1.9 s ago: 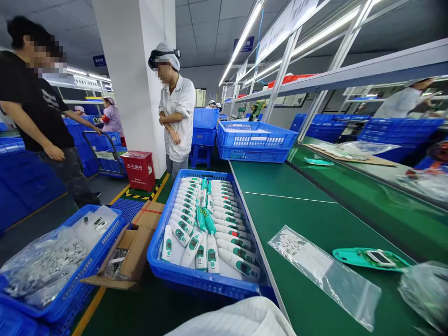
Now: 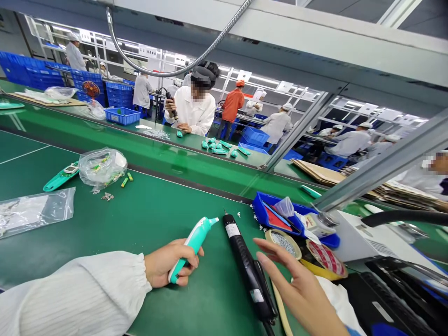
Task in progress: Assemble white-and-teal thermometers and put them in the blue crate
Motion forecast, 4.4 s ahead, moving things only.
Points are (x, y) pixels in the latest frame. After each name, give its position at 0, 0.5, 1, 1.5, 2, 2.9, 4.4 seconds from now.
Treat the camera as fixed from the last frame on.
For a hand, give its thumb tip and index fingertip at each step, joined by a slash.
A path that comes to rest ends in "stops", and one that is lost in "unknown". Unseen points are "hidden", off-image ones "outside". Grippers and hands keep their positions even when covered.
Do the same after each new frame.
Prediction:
teal thermometer body: (190, 248) (195, 233) (202, 243) (209, 247) (198, 243) (194, 236) (195, 236)
white thermometer front cover: (188, 242) (193, 232) (202, 244) (208, 246) hidden hidden hidden
black electric screwdriver: (247, 267) (248, 270) (260, 281) outside (377, 251) (418, 290) (314, 285)
left hand: (195, 262)/(201, 252) (190, 252)/(192, 240) (178, 238)/(191, 232) (198, 251)/(201, 242) (214, 250)/(211, 248) (214, 246)/(206, 240) (209, 229)/(206, 242)
right hand: (258, 257)/(253, 241) (253, 250)/(229, 246) (266, 272)/(243, 260) outside (342, 227)/(358, 227) (369, 266)/(372, 257) (297, 272)/(290, 256)

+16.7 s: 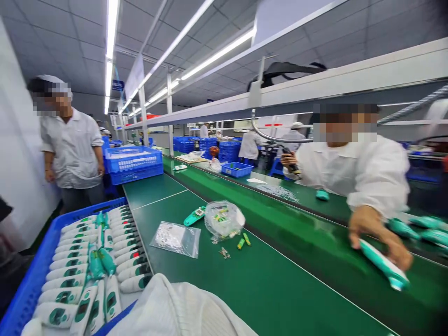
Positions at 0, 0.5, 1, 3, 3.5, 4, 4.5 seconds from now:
teal thermometer body: hidden hidden outside hidden (309, 299) (316, 309) (320, 321)
pair of green batteries: (244, 242) (244, 242) (244, 242) (361, 302) outside outside outside

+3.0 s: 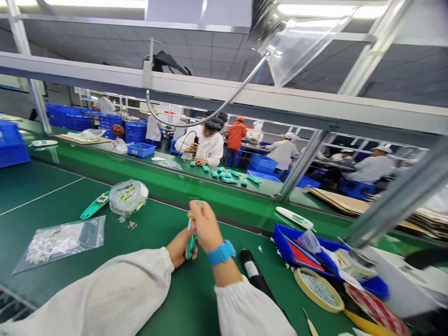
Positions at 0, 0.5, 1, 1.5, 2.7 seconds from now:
teal thermometer body: hidden (182, 218) (184, 221) (185, 226) (196, 191)
pair of green batteries: (198, 206) (190, 236) (187, 236) (185, 237) hidden
right hand: (188, 202)/(186, 205) (183, 235)/(189, 237) (182, 234)/(189, 241) (188, 235)/(190, 239) (191, 244)/(186, 239)

